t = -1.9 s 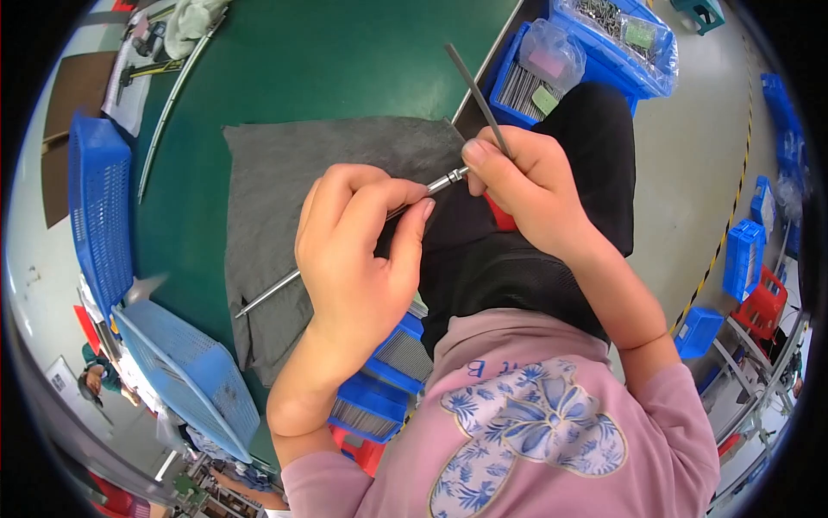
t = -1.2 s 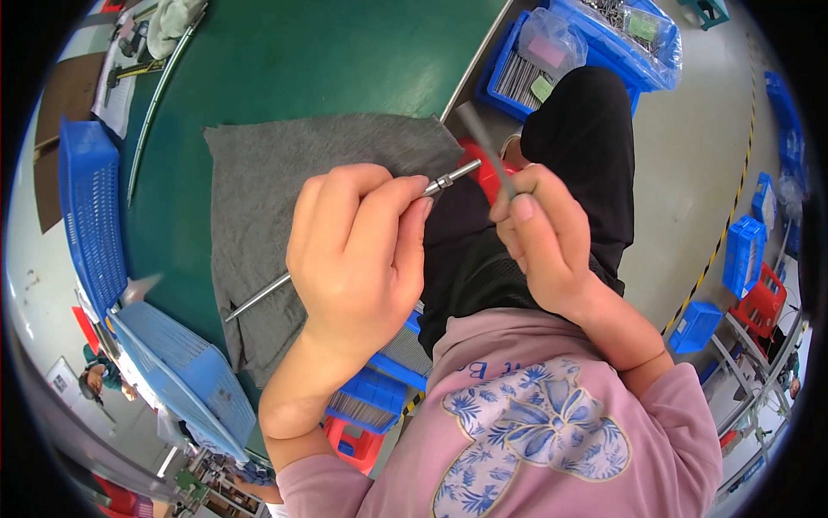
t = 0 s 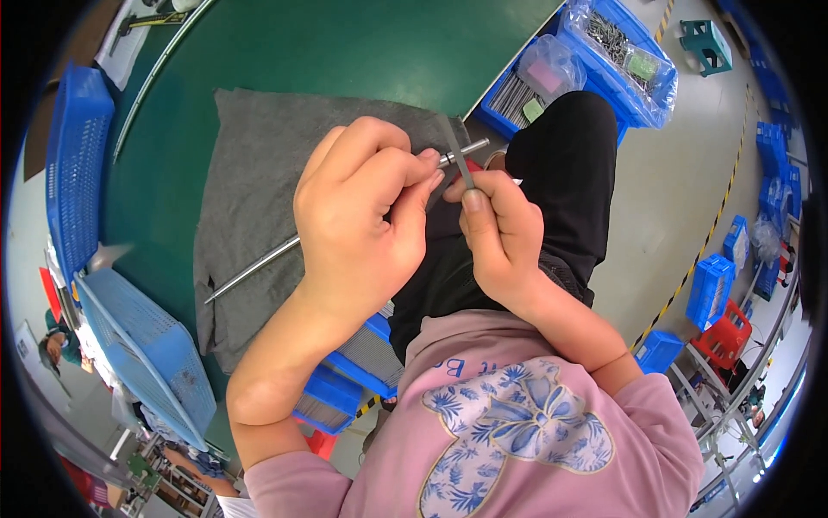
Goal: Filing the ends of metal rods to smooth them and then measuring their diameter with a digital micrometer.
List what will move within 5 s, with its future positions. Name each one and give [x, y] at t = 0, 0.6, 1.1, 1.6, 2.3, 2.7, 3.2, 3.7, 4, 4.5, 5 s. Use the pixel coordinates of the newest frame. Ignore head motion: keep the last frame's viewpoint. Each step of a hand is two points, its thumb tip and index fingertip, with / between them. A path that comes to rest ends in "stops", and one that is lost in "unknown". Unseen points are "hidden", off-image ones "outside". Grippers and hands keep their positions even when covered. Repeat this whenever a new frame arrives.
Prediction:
flat grey hand file: [462, 163] [466, 154] [468, 162] [475, 179] [469, 179] [464, 167] [462, 176] [448, 152] [437, 136] [443, 151] [442, 166]
right hand: [466, 194]/[459, 188] [469, 187]/[464, 189] [471, 195]/[467, 215] [476, 204]/[473, 224] [464, 197]/[464, 212] [460, 188]/[460, 203] [454, 188]/[453, 198] [447, 185]/[445, 187] [440, 170]/[440, 175] [438, 177]/[438, 172] [435, 172]/[430, 174]

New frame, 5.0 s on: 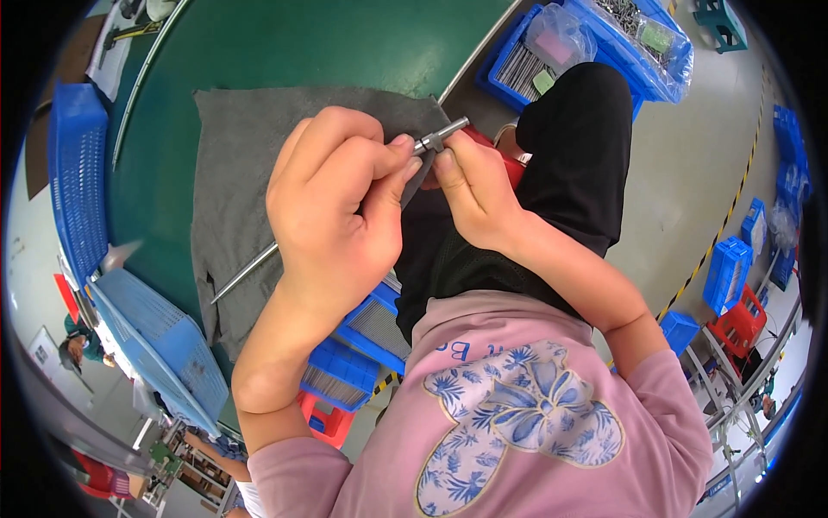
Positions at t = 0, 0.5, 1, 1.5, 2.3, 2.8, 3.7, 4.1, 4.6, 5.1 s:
flat grey hand file: [436, 145] [435, 137] [490, 134] [437, 133] [439, 100] [485, 91] [454, 123] [448, 93] stops
left hand: [402, 157]/[388, 162] [401, 155]/[391, 158] [400, 154]/[406, 134] [403, 149]/[407, 131] [401, 155]/[410, 134] [409, 156]/[416, 136] [413, 153]/[419, 135] [419, 149]/[417, 141] [428, 148]/[419, 142] unknown
right hand: [428, 152]/[425, 154] [429, 151]/[428, 160] [495, 184]/[492, 208] [456, 183]/[469, 211] [445, 153]/[457, 169] [478, 148]/[480, 167] [469, 182]/[471, 207] [469, 166]/[473, 195] [473, 158]/[478, 187] [474, 167]/[473, 194]

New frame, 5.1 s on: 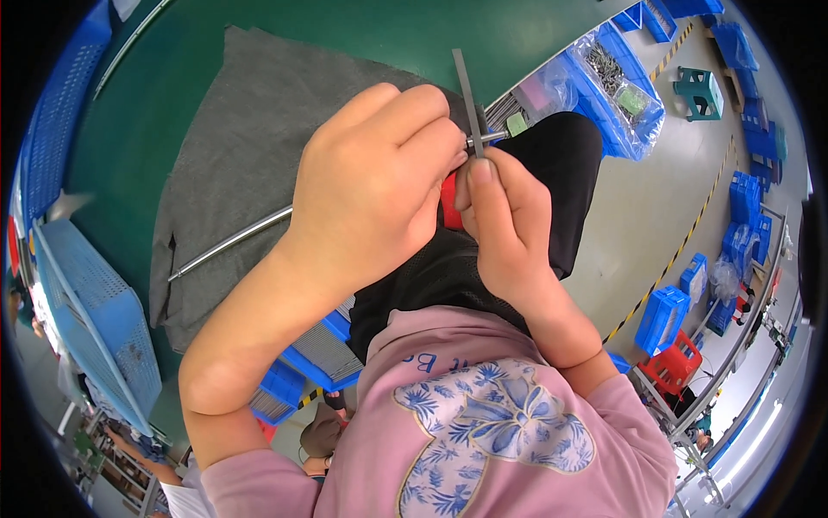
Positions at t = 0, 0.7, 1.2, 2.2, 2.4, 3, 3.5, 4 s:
flat grey hand file: [471, 110] [472, 130] [471, 131] [504, 111] [522, 143] [544, 152] [536, 168] [500, 166]
right hand: [477, 185]/[469, 210] [482, 193]/[478, 223] [480, 201]/[479, 226] [505, 166]/[494, 187] [479, 167]/[476, 161] [453, 167]/[466, 160] [545, 216]/[539, 174] [525, 238]/[517, 182]

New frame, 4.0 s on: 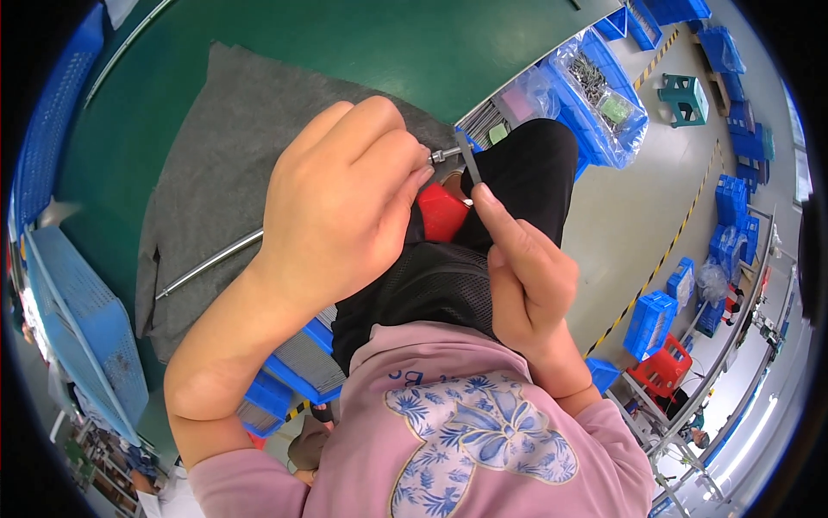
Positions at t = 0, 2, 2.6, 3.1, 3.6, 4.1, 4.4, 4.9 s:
flat grey hand file: [475, 176] [457, 183] [454, 149] [455, 138] [440, 127] [470, 215] [449, 215] [452, 207]
left hand: [411, 171]/[411, 160] [412, 167]/[407, 166] [415, 165]/[406, 162] [412, 165]/[407, 163] [414, 161]/[408, 158] [402, 163]/[404, 155] [397, 160]/[401, 154] [401, 171]/[400, 162]
right hand: [503, 248]/[491, 191] [457, 227]/[450, 181] [463, 214]/[452, 167] [463, 212]/[452, 164] [475, 216]/[454, 161] [479, 273]/[479, 228] [463, 270]/[463, 228] [464, 262]/[462, 220]

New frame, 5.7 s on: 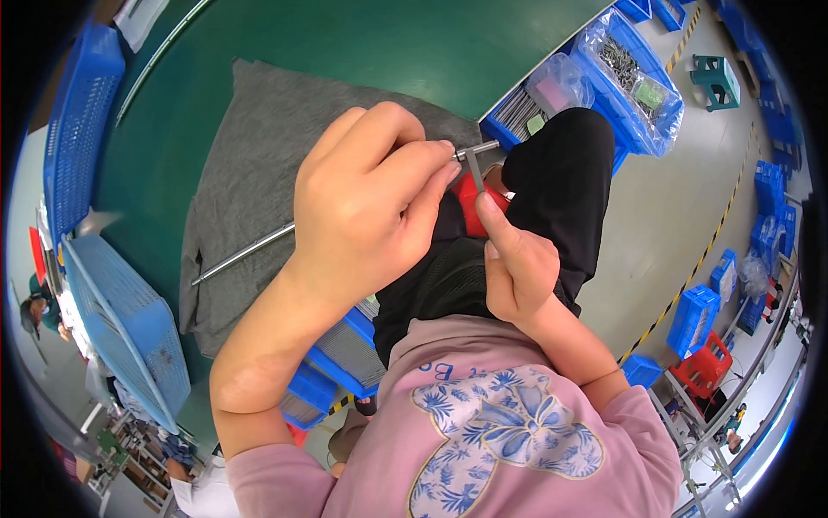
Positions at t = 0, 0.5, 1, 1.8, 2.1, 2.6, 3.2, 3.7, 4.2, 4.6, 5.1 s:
long shiny metal rod: [344, 205] [323, 211] [369, 164] [327, 205] [336, 205] stops
flat grey hand file: [479, 183] [487, 155] [520, 127] [500, 127] [491, 128] [486, 128] [488, 142] [476, 115] [478, 129] [488, 160] [481, 148]
left hand: [435, 168]/[438, 156] [450, 170]/[445, 164] [498, 145]/[488, 140] [465, 156]/[456, 152] [452, 154]/[437, 161] [448, 154]/[437, 160] [445, 159]/[435, 161] [439, 151]/[428, 151] [444, 158]/[434, 159] stops
right hand: [492, 243]/[480, 197] [503, 209]/[485, 158] [534, 170]/[521, 126] [512, 192]/[500, 146] [509, 198]/[491, 148] [511, 200]/[489, 151] [511, 213]/[489, 169] [499, 203]/[475, 153] [511, 201]/[486, 151] [497, 220]/[482, 174] [495, 206]/[481, 165]

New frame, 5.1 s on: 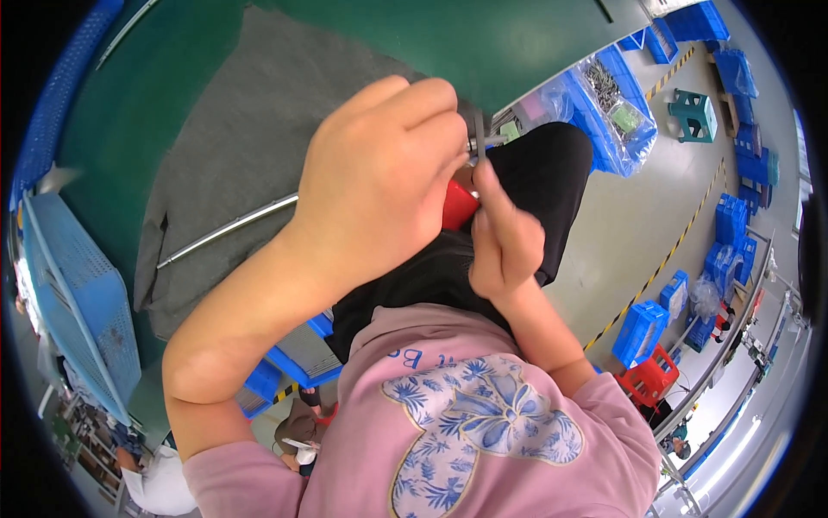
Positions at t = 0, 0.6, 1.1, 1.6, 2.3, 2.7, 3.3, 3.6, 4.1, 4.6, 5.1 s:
long shiny metal rod: [329, 188] [333, 192] [339, 186] [341, 185] [338, 194] [339, 192] [347, 189] stops
flat grey hand file: [480, 148] [478, 173] [508, 171] [464, 156] [472, 170] [458, 130] [454, 160] [447, 144] [447, 132] [446, 111] [460, 187]
left hand: [445, 152]/[440, 151] [440, 156]/[435, 157] [436, 152]/[436, 147] [434, 155]/[437, 148] [432, 153]/[429, 152] [427, 159]/[430, 152] [423, 158]/[432, 146] [422, 155]/[431, 146] [422, 155]/[426, 143] [420, 157]/[429, 145] [420, 159]/[422, 149]
right hand: [481, 205]/[481, 163] [473, 221]/[477, 180] [498, 228]/[510, 186] [473, 219]/[468, 174] [479, 225]/[477, 173] [468, 200]/[467, 150] [460, 209]/[457, 170] [444, 185]/[442, 152] [438, 174]/[436, 143] [439, 167]/[440, 128] [460, 209]/[457, 184]

